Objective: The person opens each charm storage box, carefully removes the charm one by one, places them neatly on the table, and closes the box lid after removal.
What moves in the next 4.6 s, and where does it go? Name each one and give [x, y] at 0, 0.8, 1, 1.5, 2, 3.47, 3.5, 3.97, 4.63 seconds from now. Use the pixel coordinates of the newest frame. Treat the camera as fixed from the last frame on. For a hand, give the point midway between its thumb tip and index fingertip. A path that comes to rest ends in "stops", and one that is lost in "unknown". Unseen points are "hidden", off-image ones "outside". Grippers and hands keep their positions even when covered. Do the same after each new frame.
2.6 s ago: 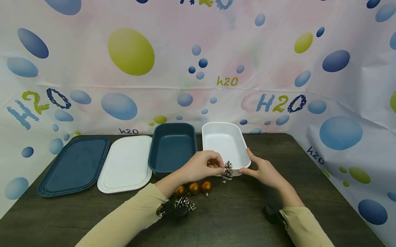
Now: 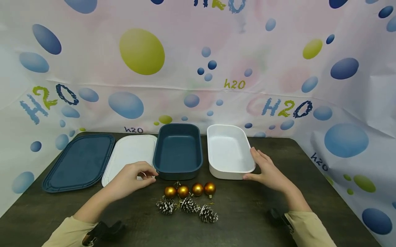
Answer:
dark blue box lid: [80, 162] [80, 162] [80, 162] [80, 162] [80, 162] [76, 151] [76, 151] [96, 147] [93, 140]
left hand: [156, 179] [127, 174] [116, 173] [91, 178] [90, 180] [88, 163] [88, 163] [89, 166] [81, 160]
right hand: [246, 163] [201, 160] [196, 160] [195, 161] unknown

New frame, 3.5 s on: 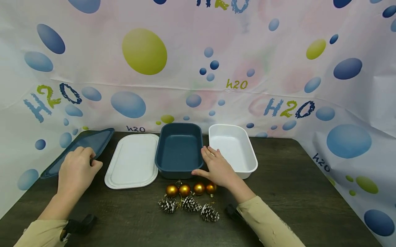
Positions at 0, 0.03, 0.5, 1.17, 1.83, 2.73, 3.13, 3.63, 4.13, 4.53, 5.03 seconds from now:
dark blue box lid: [79, 150] [79, 150] [99, 146] [96, 139] [98, 143] [106, 140] [112, 139] [128, 138] [147, 141] [157, 141] [169, 141]
left hand: [90, 162] [90, 162] [92, 165] [84, 159] [76, 154] [76, 155] [81, 156] [95, 155] [118, 154] [129, 153] [140, 153]

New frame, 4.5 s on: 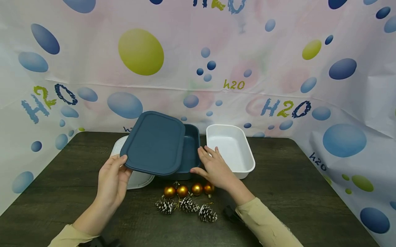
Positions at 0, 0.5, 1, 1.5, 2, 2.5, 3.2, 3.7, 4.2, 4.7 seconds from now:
dark blue box lid: [154, 143] [166, 143] [171, 142] [175, 141] [177, 142] [177, 146] stops
left hand: [125, 156] [136, 156] [142, 156] [146, 148] [147, 150] [148, 153] [149, 155] [151, 158] [150, 160] [148, 184]
right hand: [194, 160] [191, 162] [192, 163] [196, 159] [199, 157] [198, 156] [197, 159] [196, 159] [198, 159] [229, 160]

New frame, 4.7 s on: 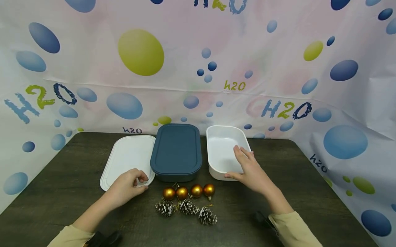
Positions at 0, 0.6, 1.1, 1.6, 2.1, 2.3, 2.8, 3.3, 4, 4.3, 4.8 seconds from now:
white box lid: [129, 161] [131, 164] [128, 159] [128, 142] [115, 147] [113, 147] [115, 146] [117, 150] [129, 144] [145, 142] [173, 138]
left hand: [147, 185] [146, 190] [133, 178] [120, 154] [98, 142] [96, 143] [91, 151] [90, 156] [96, 154] [112, 152] [142, 146]
right hand: [229, 161] [249, 163] [248, 164] unknown

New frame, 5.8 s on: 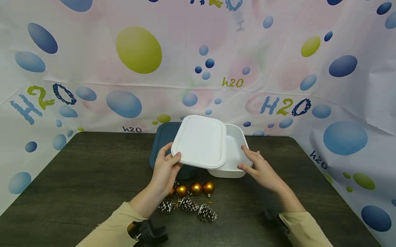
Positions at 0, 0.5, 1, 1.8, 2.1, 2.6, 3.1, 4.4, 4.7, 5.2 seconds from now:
white box lid: [200, 141] [213, 145] [221, 144] [227, 147] [229, 147] [228, 150] [229, 150] [228, 147] stops
left hand: [175, 148] [188, 150] [198, 151] [209, 156] [210, 159] [213, 163] stops
right hand: [240, 155] [239, 154] [245, 147] [250, 146] [253, 145] [250, 149] [247, 160] [244, 162] [243, 161] unknown

